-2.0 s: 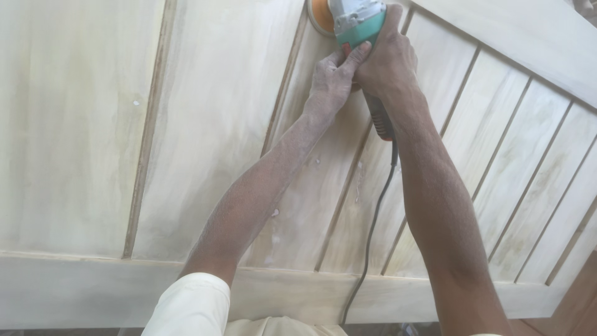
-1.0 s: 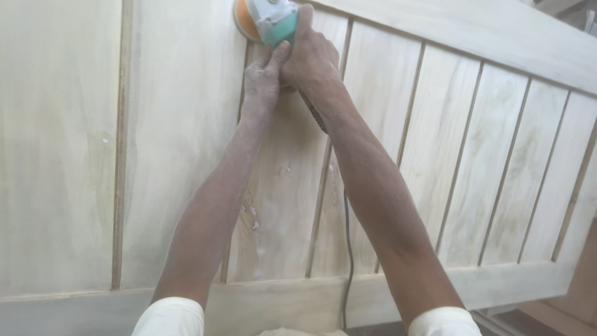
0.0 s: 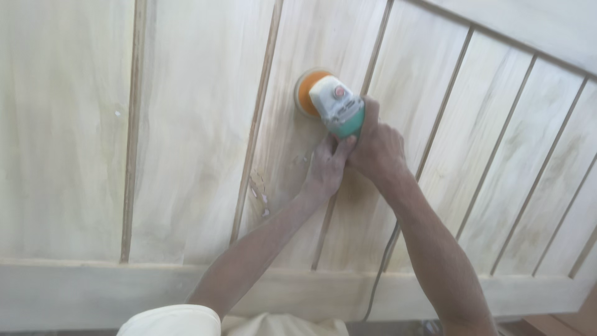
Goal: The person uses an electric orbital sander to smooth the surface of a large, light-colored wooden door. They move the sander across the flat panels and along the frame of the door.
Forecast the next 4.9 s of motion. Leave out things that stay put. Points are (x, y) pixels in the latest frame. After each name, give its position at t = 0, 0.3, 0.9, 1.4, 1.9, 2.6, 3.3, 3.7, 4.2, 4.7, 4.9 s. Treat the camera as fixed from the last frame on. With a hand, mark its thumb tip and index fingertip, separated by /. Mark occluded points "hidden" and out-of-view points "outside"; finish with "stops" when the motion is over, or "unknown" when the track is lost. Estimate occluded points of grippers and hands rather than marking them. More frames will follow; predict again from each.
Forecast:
teal and grey electric sander with orange disc: (342, 114) (346, 33) (334, 126) (316, 242) (359, 139) (375, 87) (332, 254) (341, 218) (372, 82) (381, 163) (340, 179)
left hand: (350, 142)/(347, 133) (354, 59)/(352, 65) (341, 152)/(341, 141) (327, 265)/(329, 254) (366, 166)/(360, 166) (379, 114)/(375, 114) (339, 276)/(340, 257) (350, 241)/(350, 223) (377, 106)/(377, 109) (367, 127)/(365, 127) (346, 204)/(345, 195)
right hand: (343, 140)/(368, 104) (339, 61)/(372, 18) (338, 150)/(360, 117) (329, 265)/(336, 225) (357, 165)/(382, 132) (357, 108)/(397, 77) (339, 273)/(352, 237) (351, 237)/(363, 203) (371, 107)/(396, 70) (366, 137)/(391, 105) (348, 200)/(366, 169)

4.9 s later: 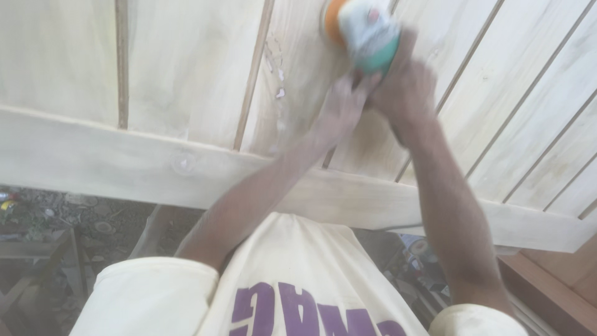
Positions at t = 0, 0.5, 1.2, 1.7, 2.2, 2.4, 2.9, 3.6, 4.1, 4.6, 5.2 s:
teal and grey electric sander with orange disc: (374, 45) (341, 153) (315, 135) (330, 143) (296, 145) (282, 159) (322, 174) (339, 172) (297, 156) (287, 151) (286, 120)
left hand: (377, 75)/(375, 73) (345, 175)/(343, 160) (321, 162)/(322, 155) (333, 171)/(333, 162) (305, 172)/(308, 162) (292, 179)/(297, 168) (329, 197)/(328, 186) (345, 198)/(346, 183) (312, 175)/(314, 170) (302, 168)/(304, 159) (292, 147)/(293, 132)
right hand: (378, 74)/(409, 30) (345, 172)/(367, 139) (320, 162)/(338, 125) (329, 168)/(353, 135) (299, 173)/(315, 139) (286, 181)/(301, 147) (326, 195)/(344, 164) (338, 195)/(360, 162) (315, 176)/(322, 141) (303, 170)/(309, 132) (284, 148)/(310, 107)

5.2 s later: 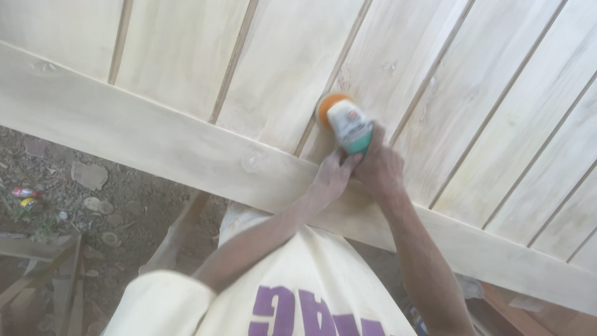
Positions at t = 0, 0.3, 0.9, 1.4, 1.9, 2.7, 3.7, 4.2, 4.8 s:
teal and grey electric sander with orange disc: (354, 132) (358, 117) (305, 152) (250, 135) (293, 152) (268, 111) (307, 36) outside (265, 123)
left hand: (358, 154)/(355, 145) (357, 142)/(355, 138) (306, 173)/(305, 169) (256, 157)/(256, 143) (292, 172)/(293, 162) (277, 134)/(278, 126) outside (330, 10)/(317, 29) (277, 143)/(279, 140)
right hand: (351, 154)/(379, 122) (347, 140)/(381, 112) (303, 170)/(327, 141) (253, 156)/(270, 121) (291, 171)/(312, 139) (277, 134)/(291, 94) (350, 9)/outside unknown

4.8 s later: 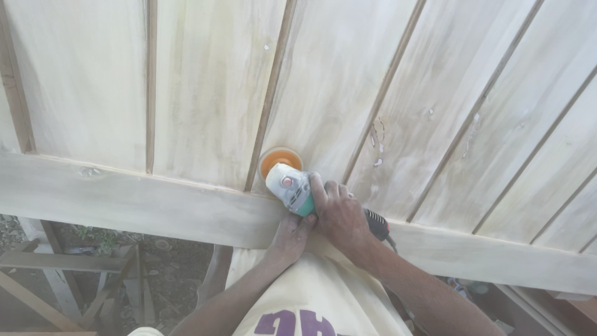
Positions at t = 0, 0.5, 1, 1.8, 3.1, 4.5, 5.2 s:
teal and grey electric sander with orange disc: (298, 196) (314, 122) (357, 17) outside outside outside (364, 53)
left hand: (312, 214)/(313, 202) (328, 142)/(332, 133) (364, 48)/(368, 51) outside outside outside (383, 69)/(383, 77)
right hand: (318, 209)/(318, 171) (329, 143)/(333, 97) (355, 52)/outside outside outside outside (384, 71)/(392, 21)

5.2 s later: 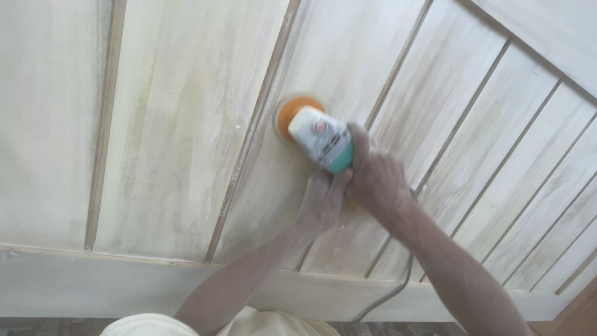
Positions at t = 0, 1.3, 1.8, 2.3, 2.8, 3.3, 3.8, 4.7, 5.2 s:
teal and grey electric sander with orange disc: (332, 148) (304, 264) (338, 216) (410, 151) (384, 163) (323, 259) (310, 297) (283, 293) (290, 284)
left hand: (349, 170)/(348, 166) (316, 285)/(315, 278) (348, 240)/(345, 232) (403, 142)/(391, 145) (387, 173)/(375, 164) (330, 283)/(325, 261) (315, 323)/(313, 302) (290, 319)/(289, 298) (295, 314)/(295, 298)
right hand: (350, 166)/(358, 126) (318, 286)/(324, 246) (347, 234)/(361, 200) (390, 132)/(426, 103) unknown

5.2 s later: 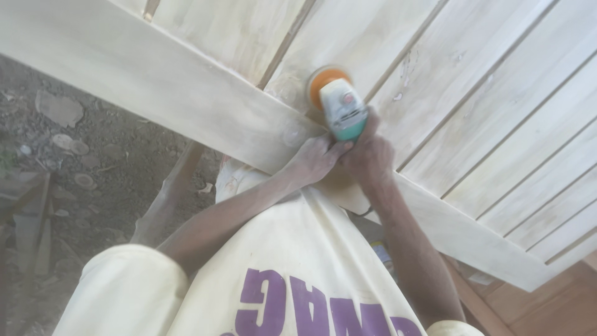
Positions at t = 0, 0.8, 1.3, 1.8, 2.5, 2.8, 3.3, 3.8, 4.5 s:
teal and grey electric sander with orange disc: (348, 118) (353, 120) (346, 120) (335, 109) (363, 123) (350, 117) (365, 142) (333, 103) (346, 91)
left hand: (350, 143)/(343, 143) (352, 147)/(350, 142) (353, 144)/(350, 138) (343, 135)/(339, 134) (369, 149)/(362, 144) (356, 145)/(353, 144) (369, 167)/(355, 166) (336, 132)/(332, 134) (350, 117)/(342, 125)
right hand: (348, 140)/(374, 107) (344, 140)/(378, 107) (342, 142)/(371, 107) (330, 131)/(358, 97) (352, 143)/(385, 114) (344, 140)/(374, 109) (348, 160)/(384, 135) (334, 128)/(359, 94) (347, 114)/(376, 78)

